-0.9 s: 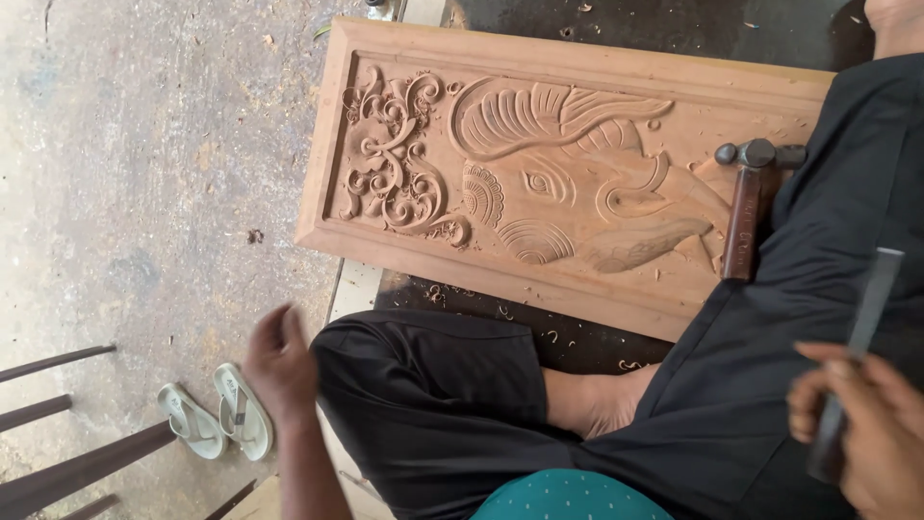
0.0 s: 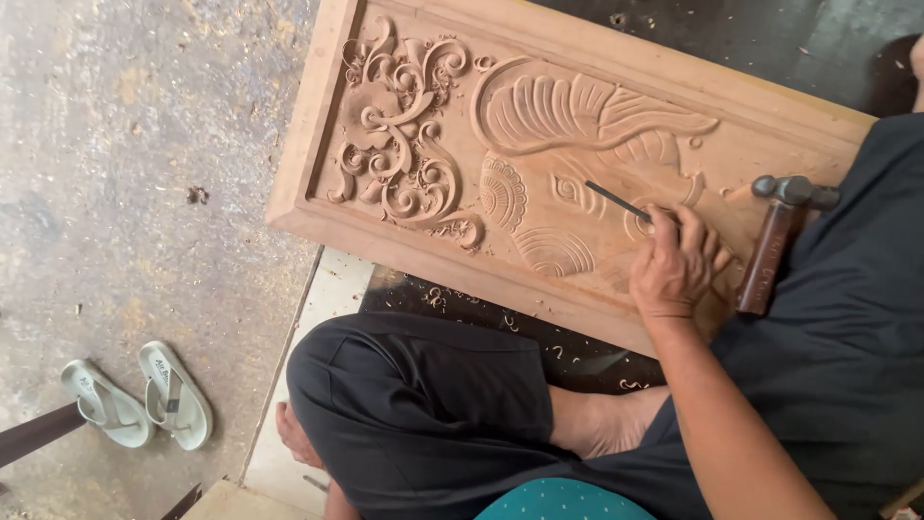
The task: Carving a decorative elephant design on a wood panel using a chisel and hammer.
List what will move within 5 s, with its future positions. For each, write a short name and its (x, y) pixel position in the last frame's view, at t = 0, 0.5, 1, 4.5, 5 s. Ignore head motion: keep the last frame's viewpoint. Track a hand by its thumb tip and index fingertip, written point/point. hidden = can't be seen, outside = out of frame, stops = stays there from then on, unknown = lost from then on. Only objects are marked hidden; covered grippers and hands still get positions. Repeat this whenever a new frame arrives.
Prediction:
thin steel chisel: (647, 217) (639, 211) (639, 212) (668, 221) (673, 196)
carved elephant wood panel: (658, 199) (658, 199) (658, 199) (674, 167) (661, 142)
left hand: (356, 311)/(309, 300) (441, 30)/(411, 39) (351, 122)/(323, 122) unknown
right hand: (651, 236)/(649, 209) (645, 233)/(643, 207) (644, 230)/(643, 208) (673, 234)/(677, 218) (678, 207)/(683, 191)

